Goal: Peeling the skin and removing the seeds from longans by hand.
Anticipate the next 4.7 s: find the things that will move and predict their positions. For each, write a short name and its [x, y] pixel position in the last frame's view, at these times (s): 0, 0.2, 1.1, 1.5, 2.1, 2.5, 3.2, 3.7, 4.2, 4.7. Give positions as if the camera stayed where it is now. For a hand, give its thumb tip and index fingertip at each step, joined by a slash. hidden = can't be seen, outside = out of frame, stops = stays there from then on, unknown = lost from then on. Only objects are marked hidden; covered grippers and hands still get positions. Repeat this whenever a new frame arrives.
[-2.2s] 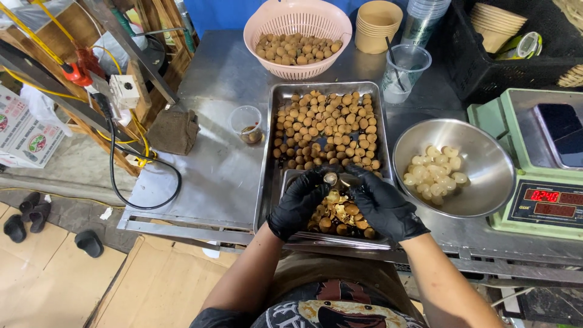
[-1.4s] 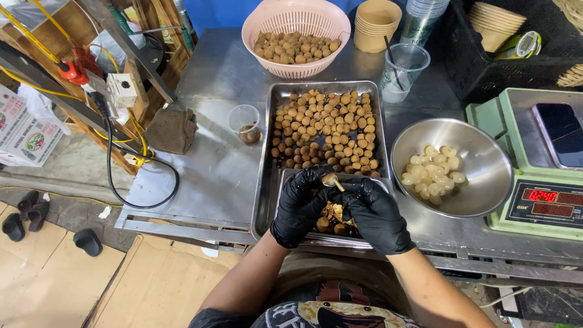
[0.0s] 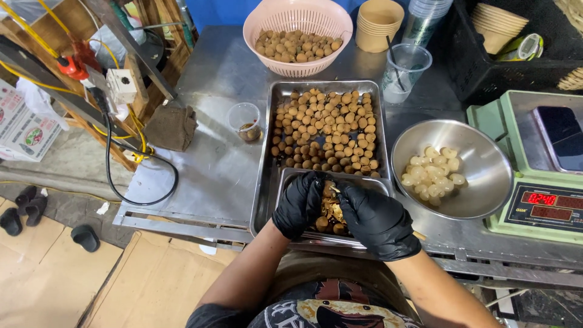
thin wooden-handled pitting tool: [336, 190] [335, 192] [336, 191] [344, 191] [355, 191] [348, 182] [365, 184] [461, 163] [398, 184] [389, 166]
small round longan: [328, 189] [327, 190] [330, 190] [333, 192] [332, 181] [337, 185] [345, 192] hidden hidden hidden
left hand: [322, 184]/[327, 180] [322, 186]/[327, 181] [330, 176]/[326, 186] [331, 191]/[336, 174] [327, 182]/[332, 175] [330, 187]/[335, 179] [330, 195]/[331, 183] [336, 154]/[332, 150] [348, 107]/[356, 96] [363, 114]/[371, 99]
right hand: [344, 203]/[341, 184] [343, 205]/[338, 188] [342, 200]/[339, 185] [348, 199]/[340, 194] [356, 202]/[352, 190] [343, 191]/[343, 178] [351, 198]/[350, 181] [434, 170]/[452, 147] [388, 194]/[393, 169] [397, 177]/[392, 166]

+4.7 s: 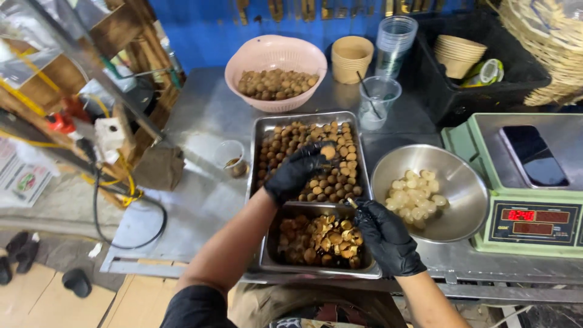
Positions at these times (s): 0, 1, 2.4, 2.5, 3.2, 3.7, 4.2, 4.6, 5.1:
thin wooden-handled pitting tool: [353, 203] hidden [310, 238] [315, 222] [320, 222] [312, 233] [298, 234] stops
small round longan: [328, 152] [284, 225] [295, 241] [295, 238] [289, 227] [290, 221] [289, 224] [289, 226] [290, 232]
left hand: [319, 159]/[325, 143] [285, 230]/[294, 214] [294, 242]/[297, 232] [292, 241]/[297, 230] [285, 232]/[288, 219] [283, 233]/[286, 213] [288, 236]/[286, 218] [290, 237]/[287, 221] [282, 229]/[290, 224]
right hand: [361, 213]/[355, 203] [315, 248]/[285, 221] [308, 242]/[297, 231] [316, 234]/[307, 225] [323, 229]/[316, 217] [317, 249]/[310, 229] [303, 245]/[297, 234] [301, 244]/[295, 232] [305, 247]/[300, 237]

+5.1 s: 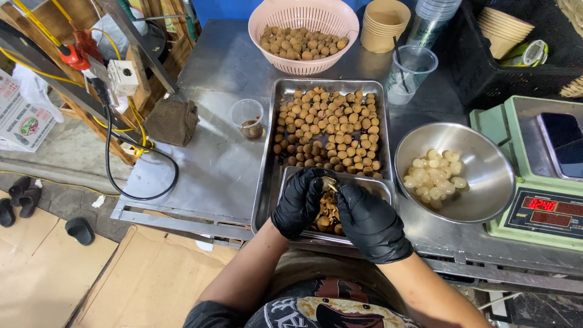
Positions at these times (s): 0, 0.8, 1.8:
right hand: [342, 200]/[339, 189] [343, 205]/[339, 194] [343, 185]/[335, 182]

